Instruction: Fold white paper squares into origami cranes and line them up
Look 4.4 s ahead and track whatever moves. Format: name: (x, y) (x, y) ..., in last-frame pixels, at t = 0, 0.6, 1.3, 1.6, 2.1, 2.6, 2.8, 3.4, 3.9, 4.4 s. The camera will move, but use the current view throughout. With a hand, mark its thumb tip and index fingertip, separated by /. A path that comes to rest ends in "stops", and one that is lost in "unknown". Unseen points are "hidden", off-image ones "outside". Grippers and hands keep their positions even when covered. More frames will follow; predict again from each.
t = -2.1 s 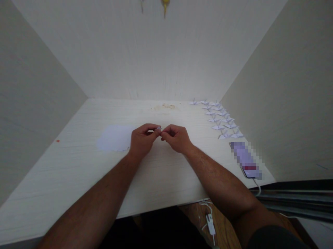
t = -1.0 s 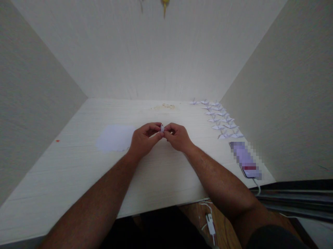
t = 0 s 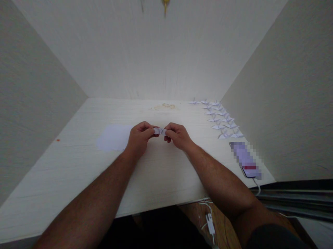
left hand: (157, 130)/(152, 132) (160, 131)/(157, 127) (161, 130)/(160, 131) (163, 131)/(162, 131) (161, 130)/(162, 129) (159, 129)/(158, 126) (162, 130)/(159, 125) (159, 129)/(154, 132) (162, 131)/(154, 133) (162, 129)/(160, 131)
right hand: (166, 133)/(165, 135) (161, 132)/(163, 132) (162, 129)/(167, 130) (161, 129)/(166, 130) (165, 126)/(168, 127) (160, 130)/(164, 134) (160, 132)/(164, 136) (161, 134)/(164, 136) (160, 136)/(162, 134) (163, 128)/(168, 129)

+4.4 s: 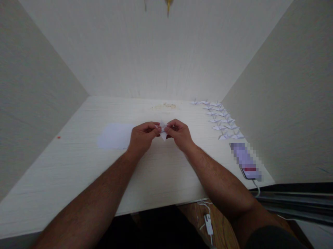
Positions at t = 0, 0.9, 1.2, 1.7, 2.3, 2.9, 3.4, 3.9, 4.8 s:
white origami crane: (163, 130) (162, 130) (161, 129) (162, 126) (161, 130) (160, 131) (161, 134) (162, 134) (162, 140)
left hand: (163, 129)/(160, 130) (163, 129)/(160, 128) (161, 128)/(158, 127) (158, 128)/(160, 126) (160, 128)/(155, 130) (159, 127)/(155, 130) (161, 132)/(159, 133) (161, 131)/(158, 135) (158, 138)/(158, 140)
right hand: (163, 128)/(168, 129) (163, 128)/(168, 129) (164, 127)/(168, 127) (161, 128)/(165, 130) (162, 131)/(166, 132) (162, 132)/(166, 132) (161, 133)/(166, 135) (163, 132)/(166, 133) (168, 138)/(168, 141)

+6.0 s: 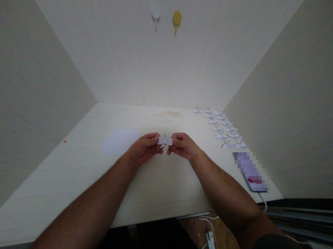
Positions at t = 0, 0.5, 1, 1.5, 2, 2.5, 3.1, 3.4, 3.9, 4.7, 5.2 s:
white origami crane: (165, 140) (165, 142) (164, 133) (165, 130) (177, 125) (195, 117) (197, 114) stops
left hand: (160, 139)/(159, 144) (156, 141)/(155, 147) (157, 133)/(155, 137) (161, 132)/(158, 136) (164, 133)/(164, 136) (166, 135)/(165, 138) stops
right hand: (174, 141)/(173, 144) (176, 141)/(176, 145) (173, 131)/(173, 133) (168, 134)/(170, 134) (180, 127)/(180, 131) (200, 119)/(198, 119) (202, 116)/(201, 116) (202, 116)/(201, 117) (201, 116)/(200, 117) (200, 116)/(199, 117) (196, 123)/(195, 125)

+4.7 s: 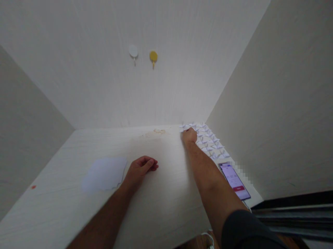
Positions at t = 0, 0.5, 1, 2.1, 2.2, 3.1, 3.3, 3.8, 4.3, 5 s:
white paper square: (105, 174) (105, 174) (105, 174) (105, 174) (105, 174) (109, 169) (106, 170) (147, 146) (159, 152) (159, 153)
left hand: (154, 160)/(155, 162) (155, 160)/(155, 163) (158, 163)/(157, 166) (118, 174)/(112, 168) (119, 175)/(111, 166) (112, 170)/(108, 172) (110, 170)/(105, 173) (139, 153)/(133, 156) (152, 154)/(148, 157) (151, 155)/(148, 157)
right hand: (186, 131)/(186, 132) (183, 140)/(182, 141) (177, 144)/(175, 152) (174, 144)/(173, 151) (174, 144)/(174, 151) (173, 145)/(174, 152) (172, 145)/(174, 153) (172, 143)/(170, 150) (167, 149)/(168, 151) (168, 149)/(169, 151)

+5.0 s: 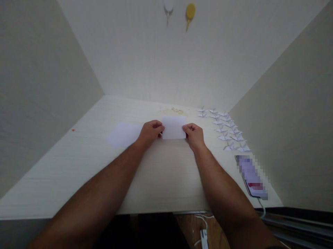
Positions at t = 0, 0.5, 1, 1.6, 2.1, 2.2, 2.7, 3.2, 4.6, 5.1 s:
white paper square: (174, 127) (173, 127) (172, 130) (168, 127) (174, 126) (175, 128) (176, 130) (176, 131) (176, 136) (175, 139)
left hand: (165, 128)/(163, 128) (164, 123)/(163, 128) (163, 123)/(162, 124) (159, 123)/(157, 124) (166, 126)/(164, 128) (167, 128)/(165, 129) (171, 128)/(167, 130) (171, 127)/(167, 131) (170, 130)/(167, 135) (174, 132)/(171, 135)
right hand: (183, 126)/(184, 128) (182, 126)/(183, 129) (180, 127)/(181, 130) (175, 139)/(174, 132) (179, 128)/(181, 127) (179, 127)/(181, 128) (180, 127)/(181, 128) (180, 127)/(181, 129) (176, 132)/(177, 130) (173, 133)/(176, 135)

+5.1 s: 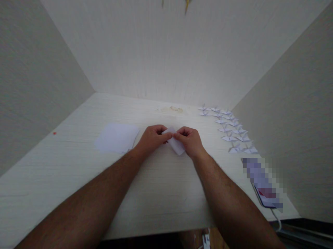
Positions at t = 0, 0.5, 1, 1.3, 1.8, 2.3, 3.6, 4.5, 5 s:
white paper square: (174, 141) (175, 137) (176, 137) (175, 138) (177, 135) (179, 134) (176, 131) (180, 138) (174, 144)
left hand: (173, 134)/(170, 137) (173, 130)/(169, 139) (170, 128)/(167, 130) (167, 126)/(166, 131) (175, 132)/(173, 138) (177, 139)/(174, 144) (173, 133)/(171, 137) (176, 136)/(172, 140) (175, 135)/(172, 140)
right hand: (173, 134)/(176, 137) (176, 130)/(179, 134) (176, 130)/(178, 134) (175, 131)/(178, 135) (179, 128)/(180, 133) (182, 127)/(184, 131) (177, 128)/(180, 127) (176, 128)/(178, 133) (176, 128)/(175, 132)

